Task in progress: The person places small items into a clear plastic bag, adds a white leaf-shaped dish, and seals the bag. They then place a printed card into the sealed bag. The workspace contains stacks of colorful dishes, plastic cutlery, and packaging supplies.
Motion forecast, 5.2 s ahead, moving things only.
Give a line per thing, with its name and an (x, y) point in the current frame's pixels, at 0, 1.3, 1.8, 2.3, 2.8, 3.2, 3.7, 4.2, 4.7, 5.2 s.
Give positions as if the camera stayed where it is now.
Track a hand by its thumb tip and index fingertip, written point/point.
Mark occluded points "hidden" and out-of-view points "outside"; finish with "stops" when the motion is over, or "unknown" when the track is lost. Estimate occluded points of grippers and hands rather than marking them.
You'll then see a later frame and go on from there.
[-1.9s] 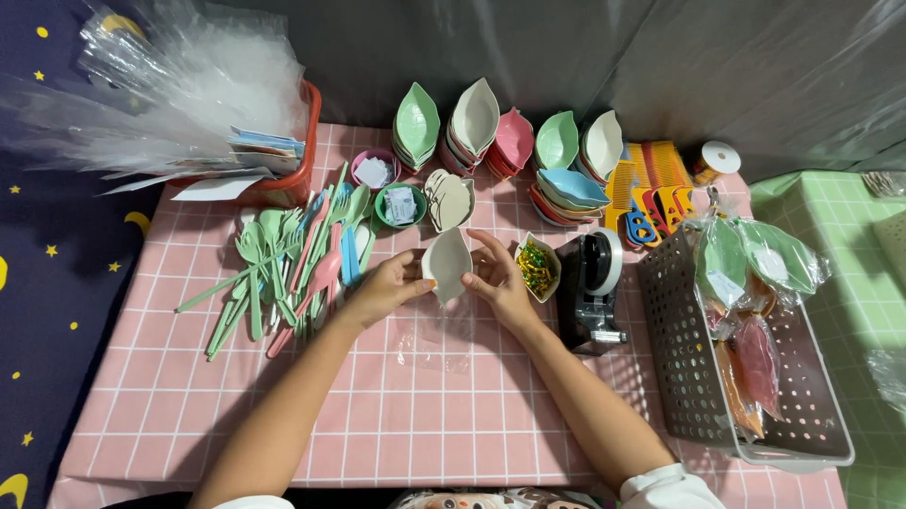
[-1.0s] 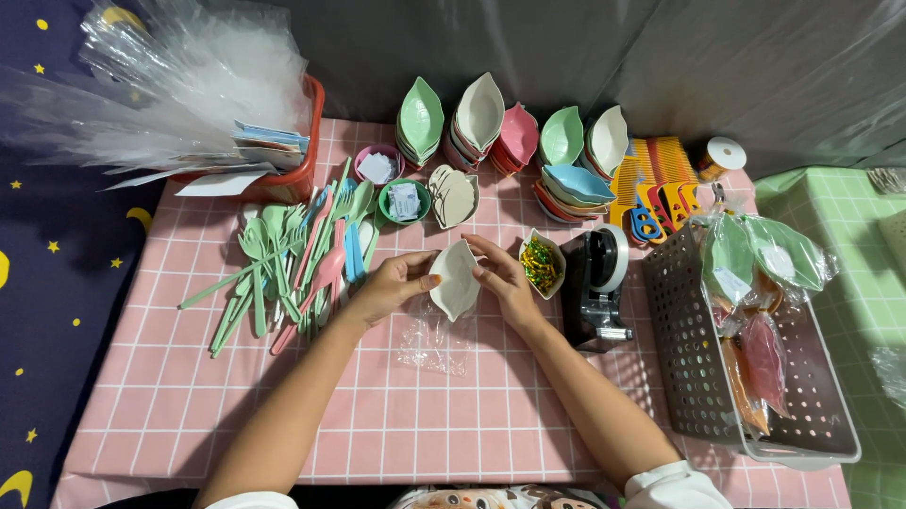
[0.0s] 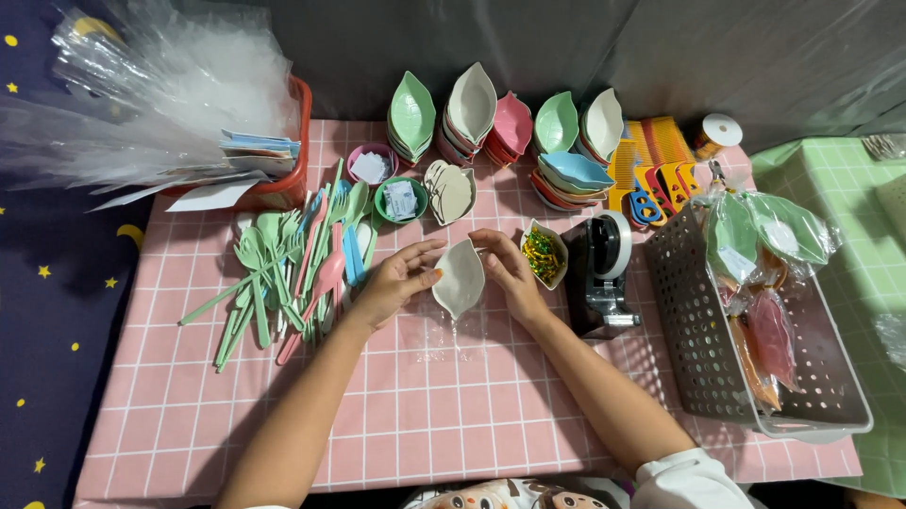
white leaf-shaped dish: (459, 277) (429, 262) (420, 301) (418, 308) (418, 305) (438, 282) (452, 272) (452, 275) (449, 271) (449, 266)
clear plastic bag: (450, 317) (428, 292) (392, 330) (390, 339) (390, 337) (429, 320) (451, 297) stops
small printed card: hidden hidden hidden hidden hidden (453, 186) (451, 236) (454, 251) (445, 281) (450, 277)
left hand: (444, 273)/(445, 239) (406, 247)/(412, 231) (414, 283)/(434, 267) (415, 293)/(436, 280) (415, 286)/(437, 273) (427, 267)/(434, 248) (439, 266)/(428, 243) (441, 268)/(423, 249) (438, 264)/(420, 249) (434, 258)/(422, 241)
right hand: (487, 254)/(473, 234) (472, 259)/(466, 243) (483, 241)/(474, 235) (417, 201)/(412, 193) (404, 196)/(401, 193) (468, 195)/(462, 179) (462, 231)/(458, 226) (468, 246)/(462, 244) (463, 246)/(457, 245) (466, 242)/(455, 217)

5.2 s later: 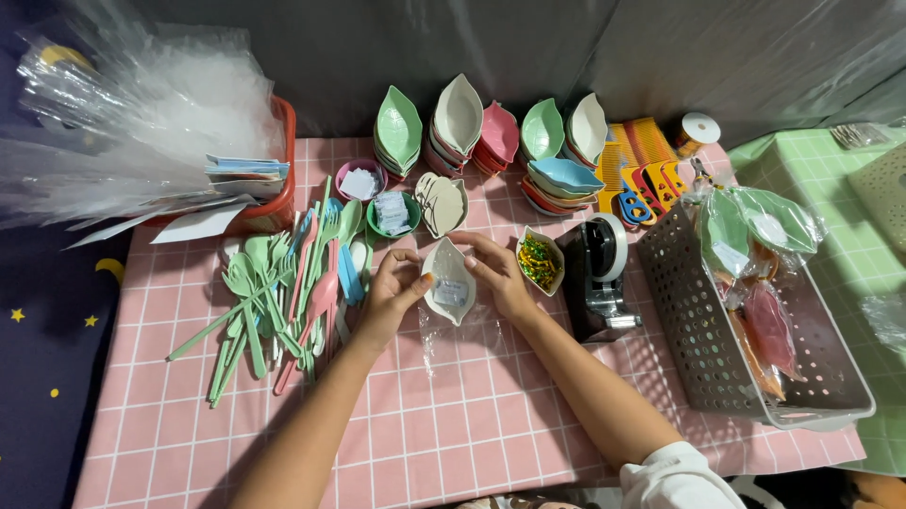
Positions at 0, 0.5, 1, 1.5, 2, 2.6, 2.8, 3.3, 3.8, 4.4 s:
white leaf-shaped dish: (449, 281) (454, 271) (472, 270) (472, 272) (468, 274) (466, 282) (460, 286) (451, 284) (441, 275) (444, 282)
clear plastic bag: (456, 308) (455, 290) (470, 282) (471, 277) (468, 278) (466, 282) (460, 285) (455, 283) (442, 271) (445, 281)
small printed card: (450, 293) (454, 282) (469, 279) (470, 280) (467, 279) (465, 288) (457, 291) (448, 288) (440, 284) (443, 290)
left hand: (433, 274)/(419, 258) (443, 277)/(441, 267) (461, 249)/(465, 230) (447, 257)/(455, 242) (451, 258)/(457, 232) (453, 258)/(457, 234) (449, 260)/(452, 236) (436, 253)/(432, 244) (422, 241)/(409, 239) (439, 248)/(444, 239)
right hand: (464, 256)/(451, 231) (466, 248)/(461, 225) (484, 233)/(479, 221) (486, 229)/(485, 229) (476, 235)/(483, 235) (484, 229)/(486, 232) (480, 233)/(478, 236) (497, 222)/(505, 203) (456, 253)/(467, 217) (463, 237)/(446, 241)

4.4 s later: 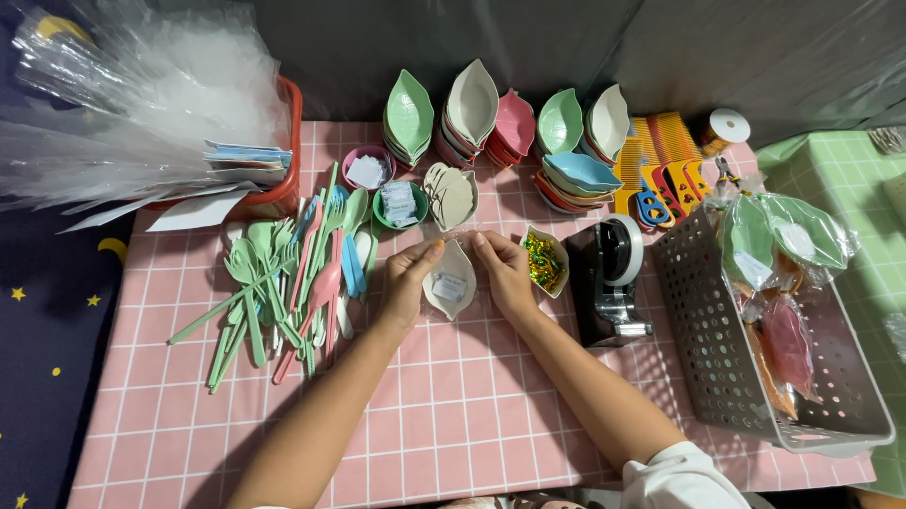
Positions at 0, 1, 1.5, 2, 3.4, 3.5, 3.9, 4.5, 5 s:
white leaf-shaped dish: (450, 279) (451, 298) (445, 287) (452, 296) (447, 299) (451, 300) (455, 303) stops
clear plastic bag: (452, 277) (458, 294) (450, 287) (452, 293) (447, 296) (451, 297) (455, 300) stops
small printed card: (449, 287) (448, 307) (443, 297) (450, 303) (446, 304) (450, 307) (455, 312) stops
left hand: (447, 244)/(452, 233) (457, 256)/(465, 247) (442, 251)/(448, 239) (458, 253)/(456, 243) (450, 251)/(455, 250) (452, 252)/(457, 252) (450, 251)/(450, 249) (451, 248)/(457, 245) (450, 248)/(453, 241)
right hand: (472, 233)/(455, 236) (503, 223)/(505, 215) (476, 234)/(457, 238) (474, 238)/(459, 246) (458, 252)/(452, 254) (459, 252)/(453, 254) (459, 252)/(452, 255) (457, 261)/(451, 262) (457, 260)/(452, 264)

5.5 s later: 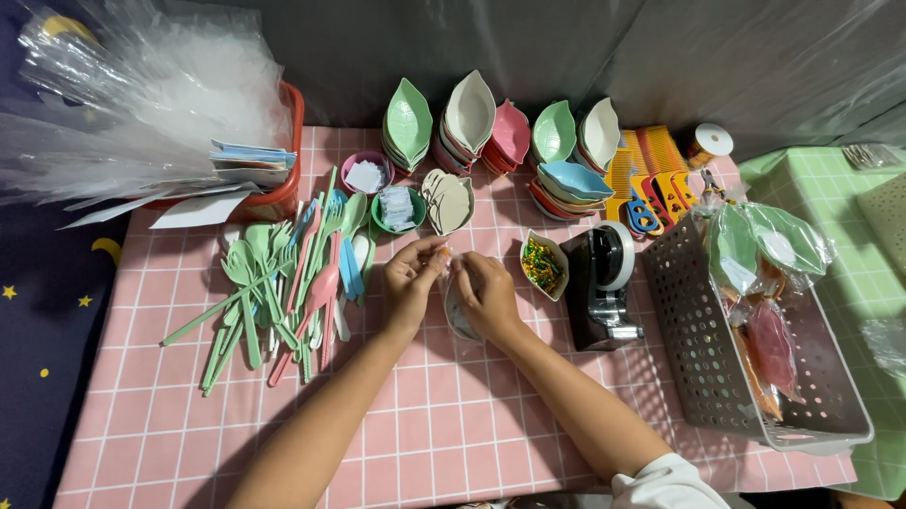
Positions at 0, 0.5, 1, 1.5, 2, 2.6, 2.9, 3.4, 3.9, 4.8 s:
gold twist tie: hidden hidden hidden hidden hidden hidden hidden hidden (536, 253) (468, 265)
left hand: (449, 251)/(447, 241) (445, 253)/(444, 249) (460, 254)/(463, 243) (464, 263)/(471, 272) (464, 274)/(464, 277) (463, 264)/(468, 263) (462, 266)/(470, 263) (463, 267)/(471, 263) (464, 268)/(471, 264) (457, 273)/(459, 270)
right hand: (459, 267)/(456, 269) (445, 276)/(451, 274) (458, 264)/(454, 266) (459, 268)/(453, 269) (464, 257)/(462, 264) (547, 248)/(542, 252) (546, 270)/(537, 266) (547, 268)/(538, 272) (546, 259)/(543, 257) (479, 265)/(476, 263)

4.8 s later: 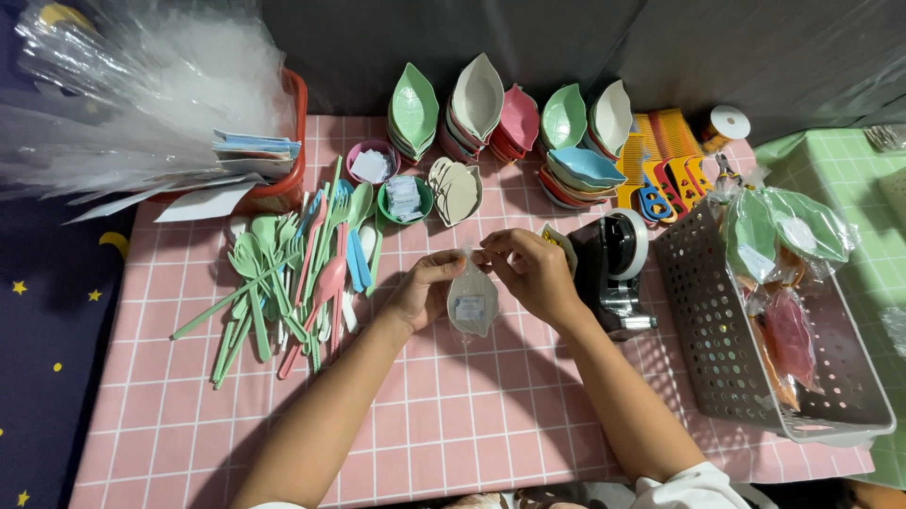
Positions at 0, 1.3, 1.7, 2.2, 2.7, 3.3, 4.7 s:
white leaf-shaped dish: (471, 300) (477, 293) (478, 296) (482, 281) (475, 285) (472, 299) (479, 290)
clear plastic bag: (471, 297) (477, 291) (479, 293) (480, 278) (474, 282) (472, 295) (479, 289)
small printed card: (469, 308) (473, 303) (473, 305) (484, 290) (477, 294) (470, 307) (474, 297)
left hand: (466, 262)/(468, 258) (474, 251)/(478, 259) (475, 252)/(478, 262) (475, 256)/(481, 253) (464, 253)/(455, 240) (466, 264)/(456, 247) (477, 253)/(471, 249)
right hand: (488, 253)/(485, 251) (486, 245)/(498, 220) (487, 243)/(493, 232) (479, 244)/(491, 224) (480, 248)/(485, 222) (464, 268)/(474, 240) (473, 249)/(478, 240)

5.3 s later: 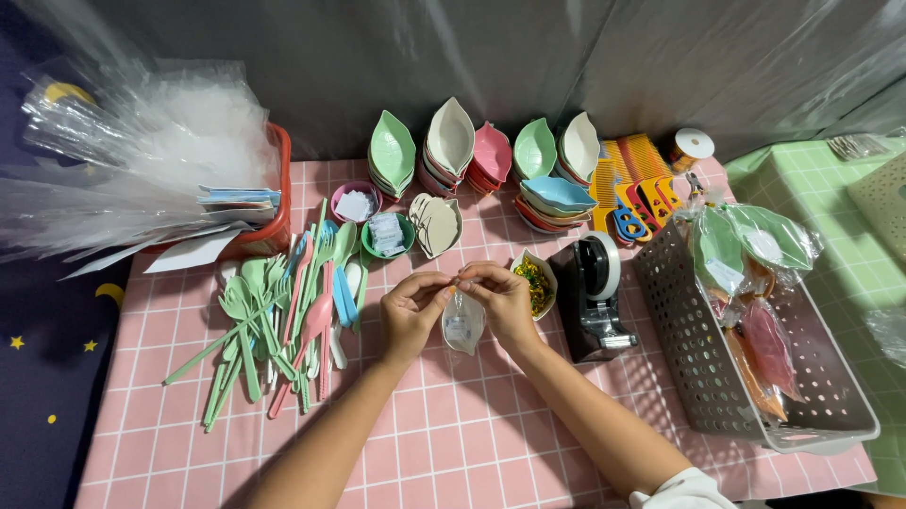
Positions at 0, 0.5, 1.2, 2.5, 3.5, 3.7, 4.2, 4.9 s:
small printed card: (459, 328) (459, 330) (464, 331) (466, 334) (470, 339) (467, 339) (463, 343) (466, 347)
right hand: (453, 283)/(460, 275) (452, 287)/(459, 278) (449, 294)/(454, 287) (456, 286)/(462, 283) (459, 286)/(463, 283) (455, 286)/(461, 283) (452, 288)/(458, 287) (447, 295)/(452, 294)

